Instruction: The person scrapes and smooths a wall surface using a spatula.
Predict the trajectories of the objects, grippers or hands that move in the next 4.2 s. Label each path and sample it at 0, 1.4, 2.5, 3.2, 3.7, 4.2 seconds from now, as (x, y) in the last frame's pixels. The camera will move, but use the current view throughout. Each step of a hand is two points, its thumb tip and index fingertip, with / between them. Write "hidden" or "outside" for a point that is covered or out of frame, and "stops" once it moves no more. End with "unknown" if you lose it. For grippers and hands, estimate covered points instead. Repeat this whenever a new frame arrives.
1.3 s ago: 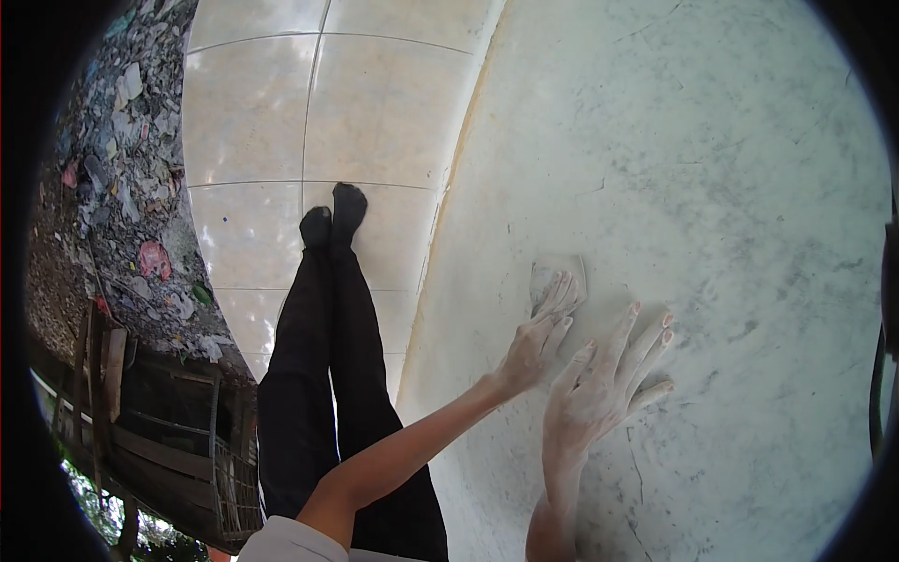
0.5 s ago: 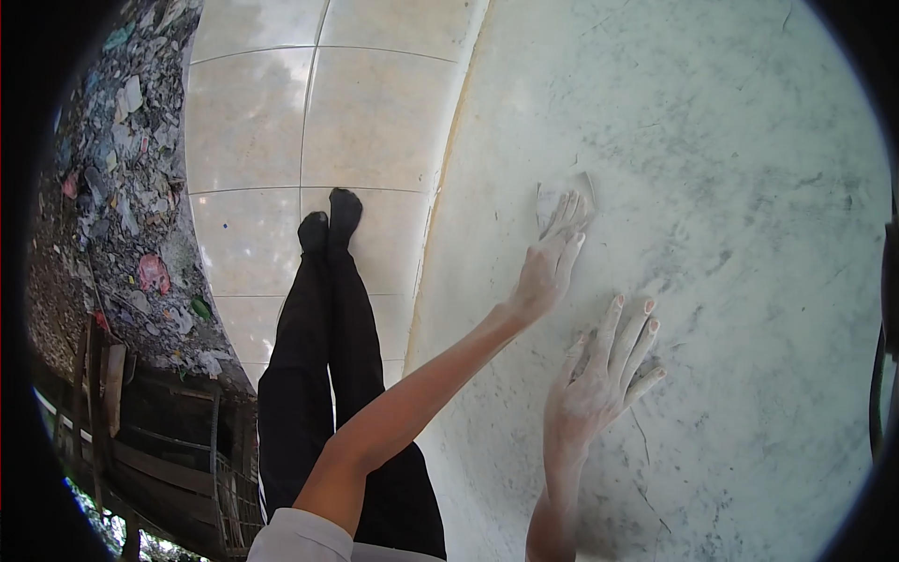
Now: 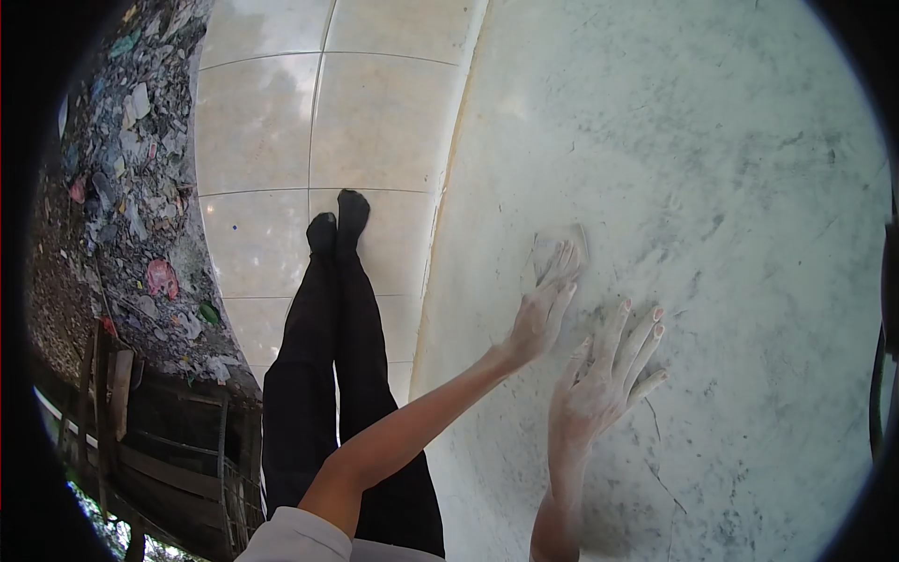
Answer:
dusty folded sandpaper sheet: (560, 253) (518, 257) (516, 143) (565, 188) (574, 158) (575, 182)
left hand: (569, 286)/(575, 257) (528, 279)/(531, 257) (534, 175)/(532, 162) (578, 213)/(576, 191) (593, 184)/(579, 170) (591, 223)/(582, 207)
right hand: (595, 348)/(627, 306) (594, 310)/(621, 268) (587, 300)/(619, 256) (617, 345)/(651, 304) (632, 396)/(662, 355) (623, 448)/(651, 415)

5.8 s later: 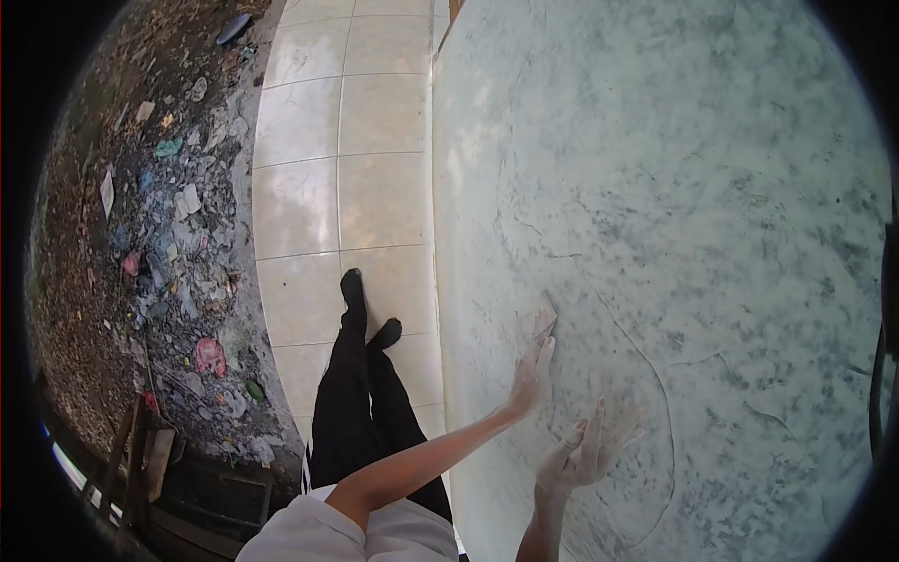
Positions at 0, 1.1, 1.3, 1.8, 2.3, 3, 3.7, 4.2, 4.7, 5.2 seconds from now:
dusty folded sandpaper sheet: (541, 316) (587, 277) (583, 223) (563, 202) (606, 244) (591, 88) (701, 96) (689, 11) (620, 30) (668, 5)
left hand: (549, 337)/(545, 316) (599, 293)/(593, 267) (591, 240)/(581, 226) (578, 211)/(572, 210) (623, 260)/(612, 237) (608, 93)/(596, 90) (735, 113)/(704, 102) (719, 24)/(699, 28) (641, 43)/(631, 43) (702, 25)/(682, 23)
right hand: (582, 427)/(600, 401) (673, 531)/(714, 507) (669, 471)/(715, 454) (662, 444)/(709, 424) (697, 431)/(743, 416) (782, 402)/(823, 403) (789, 365)/(833, 384) (787, 349)/(836, 378) (786, 342)/(839, 376) (837, 300)/(868, 321)

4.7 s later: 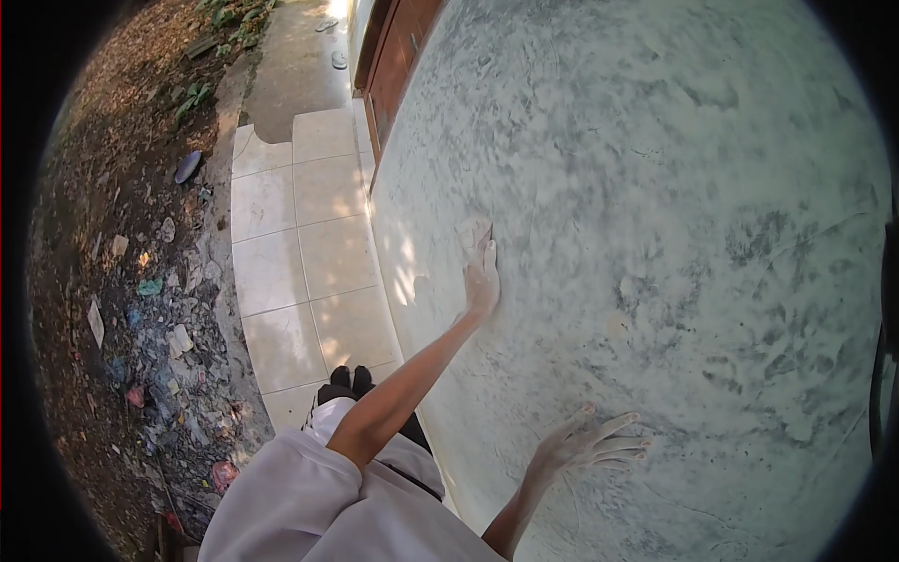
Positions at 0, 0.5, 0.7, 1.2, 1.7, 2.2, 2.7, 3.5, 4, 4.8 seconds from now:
dusty folded sandpaper sheet: (478, 236) (497, 227) (566, 227) (587, 208) (594, 197) (630, 254) (666, 222) (786, 195) (772, 163) (733, 111)
left hand: (489, 247)/(488, 236) (515, 242)/(510, 228) (570, 266)/(576, 235) (581, 250)/(598, 216) (569, 224)/(599, 201) (555, 245)/(600, 241) (541, 192)/(575, 177) (568, 91)/(600, 67) (542, 57)/(563, 15) (514, 46)/outside
right hand: (588, 406)/(634, 415) (591, 391)/(640, 386) (596, 381)/(642, 376) (606, 351)/(655, 355) (619, 305)/(673, 316) (579, 260)/(629, 239) (614, 210)/(664, 193) (756, 182)/(783, 169) (691, 122)/(737, 125) (694, 91)/(743, 113)

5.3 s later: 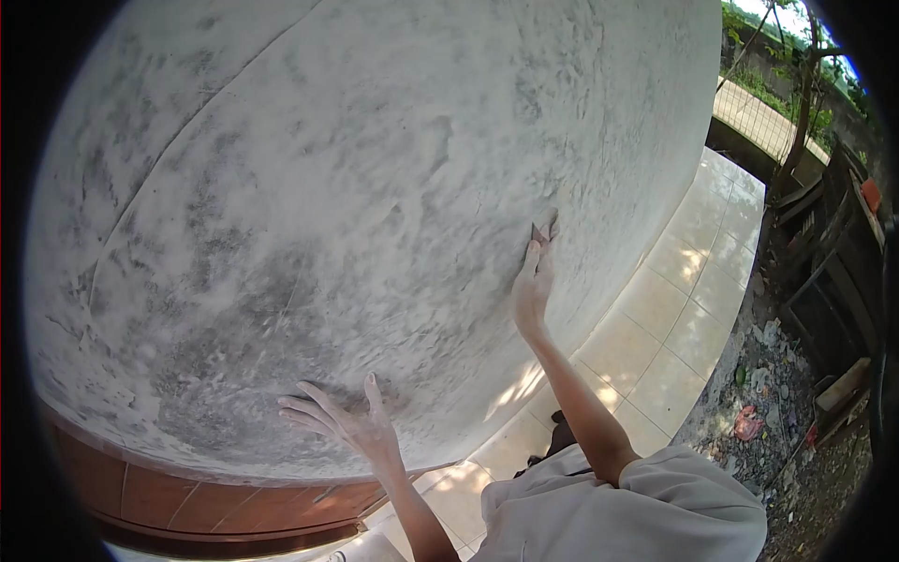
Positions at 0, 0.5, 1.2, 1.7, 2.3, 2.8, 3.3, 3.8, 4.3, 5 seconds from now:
dusty folded sandpaper sheet: (544, 232) (561, 270) (542, 307) (543, 336) (517, 350) (485, 384) (491, 384) (514, 376) (519, 373) (481, 392)
left hand: (368, 378)/(296, 384) (429, 352)/(406, 317) (478, 327)/(481, 291) (495, 341)/(508, 310) (493, 357)/(510, 327) (481, 374)/(499, 351) (484, 376)/(500, 358) (483, 380)/(500, 362) (485, 381)/(502, 362) (465, 400)/(481, 378)
right hand: (530, 244)/(539, 230) (541, 276)/(534, 275) (533, 311)/(527, 313) (535, 334)/(523, 340) (512, 353)/(509, 353) (479, 390)/(477, 387) (484, 390)/(477, 389) (508, 380)/(498, 385) (515, 375)/(508, 376) (475, 397)/(474, 391)

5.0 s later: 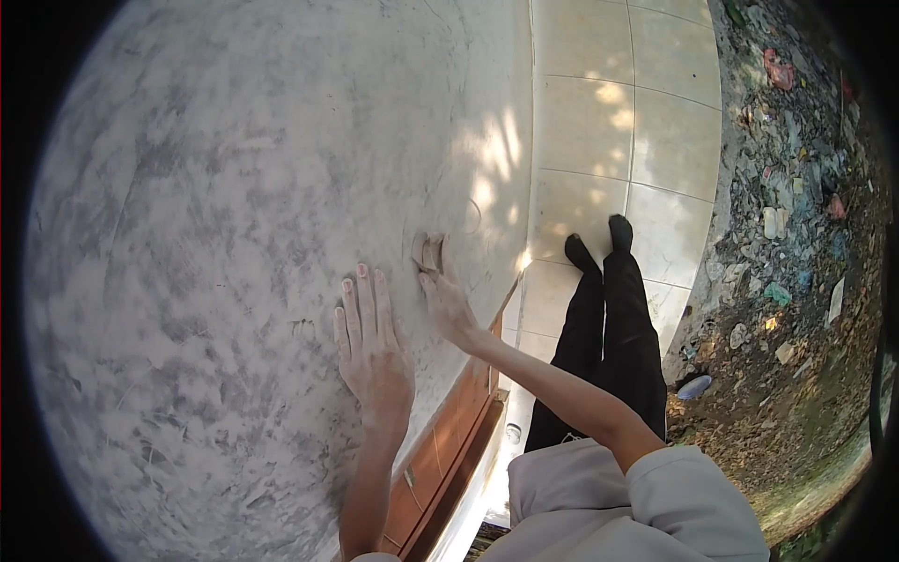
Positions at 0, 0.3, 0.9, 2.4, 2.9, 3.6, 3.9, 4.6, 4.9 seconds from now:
dusty folded sandpaper sheet: (428, 253) (415, 288) (412, 175) (385, 357) (395, 357) (432, 316) (446, 298) (420, 345) (441, 317)
right hand: (424, 270)/(420, 257) (414, 298)/(409, 278) (404, 199)/(401, 216) (385, 383)/(379, 356) (390, 378)/(388, 354) (420, 326)/(421, 327) (436, 303)/(431, 316) (419, 353)/(422, 346) (434, 325)/(430, 331)

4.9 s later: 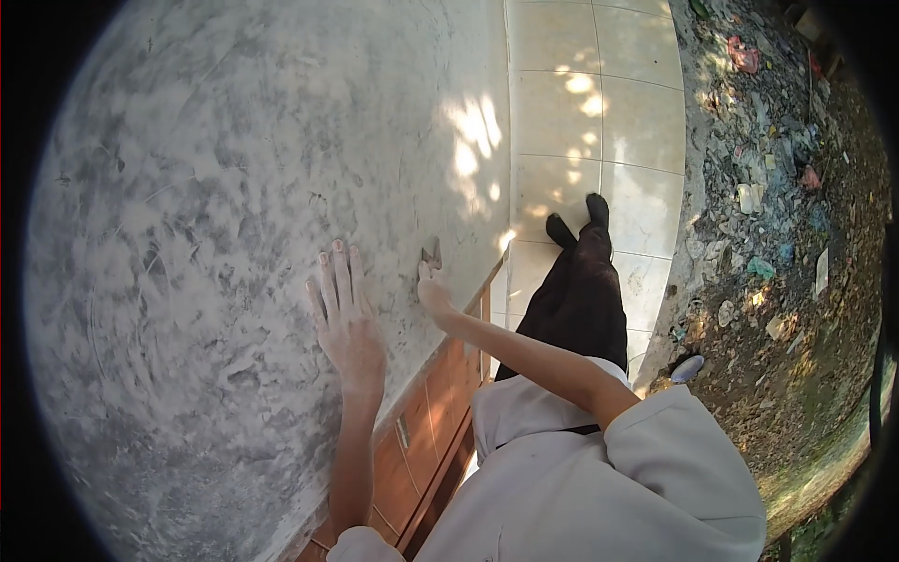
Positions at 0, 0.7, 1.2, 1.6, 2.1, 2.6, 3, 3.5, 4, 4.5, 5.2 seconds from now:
dusty folded sandpaper sheet: (430, 256) (428, 210) (417, 173) (404, 144) (395, 122) (357, 141) (340, 109) (327, 166) (270, 110) (212, 25) hidden
left hand: (361, 292)/(351, 252) (362, 294)/(350, 252) (356, 291)/(338, 246) (345, 306)/(319, 262) (318, 298)/(286, 249) (322, 294)/(289, 251) unknown
right hand: (423, 260)/(420, 273) (421, 220)/(413, 233) (408, 194)/(403, 199) (396, 159)/(395, 167) (383, 148)/(387, 145) (350, 166)/(358, 160) (336, 137)/(341, 125) (322, 167)/(328, 149) (262, 119)/(270, 102) (198, 52)/(218, 32) unknown

